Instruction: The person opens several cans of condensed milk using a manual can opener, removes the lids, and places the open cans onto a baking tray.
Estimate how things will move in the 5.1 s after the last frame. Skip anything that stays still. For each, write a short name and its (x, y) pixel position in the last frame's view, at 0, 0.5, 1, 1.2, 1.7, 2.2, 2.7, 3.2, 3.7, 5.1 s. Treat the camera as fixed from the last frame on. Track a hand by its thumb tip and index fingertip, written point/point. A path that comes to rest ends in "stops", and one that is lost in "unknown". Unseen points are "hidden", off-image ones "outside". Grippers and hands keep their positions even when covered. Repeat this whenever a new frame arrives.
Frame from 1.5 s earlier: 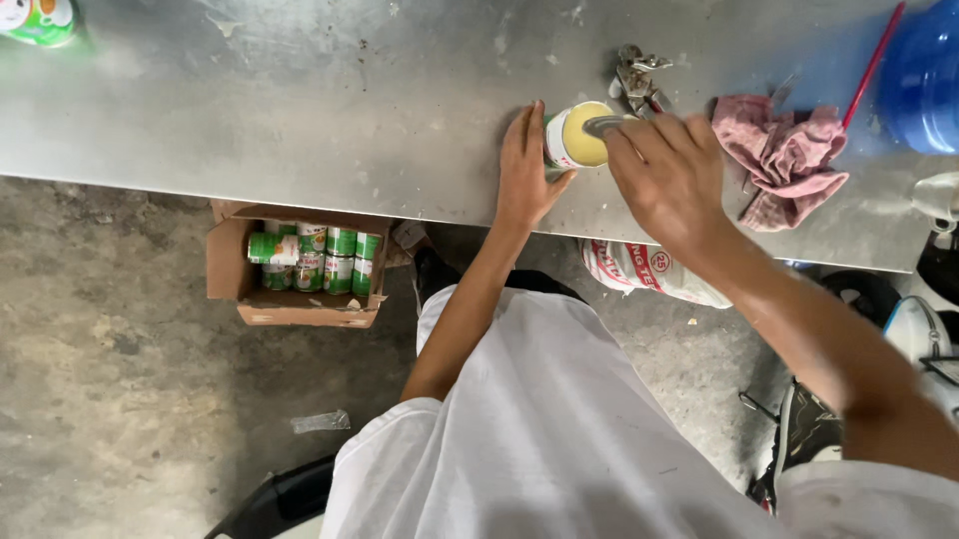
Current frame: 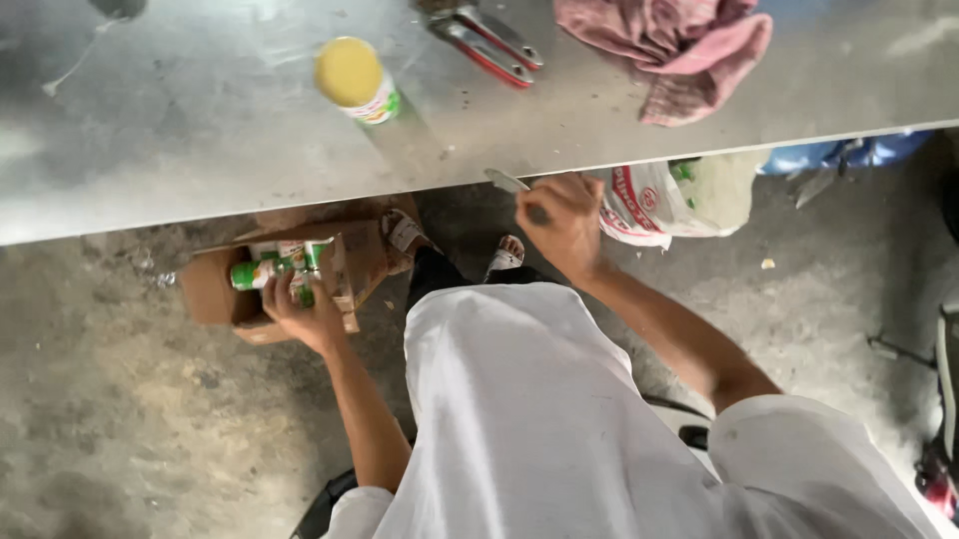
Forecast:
open green and white condensed milk can: (357, 81) (357, 81) (357, 81) (357, 81) (357, 81) (357, 81) (357, 81) (359, 83) (290, 5) outside
round metal can lid: (506, 181) (814, 214) hidden hidden hidden hidden hidden hidden hidden hidden
pink checked cloth: (674, 48) (674, 48) (674, 48) (674, 48) (646, 31) (654, 40) (685, 5) stops
left hand: (314, 286)/(294, 277) (340, 333)/(335, 330) (348, 395)/(349, 392) (370, 428)/(369, 424) (396, 448)/(407, 452) (299, 384)/(305, 379) (119, 320)/(81, 334) outside outside outside
right hand: (521, 207)/(528, 216) (810, 244)/(816, 243) (787, 192)/(818, 186) (738, 81)/(804, 44) (666, 22)/outside (685, 31)/outside (406, 126)/(422, 21) (351, 124)/(372, 48) (294, 54)/outside outside

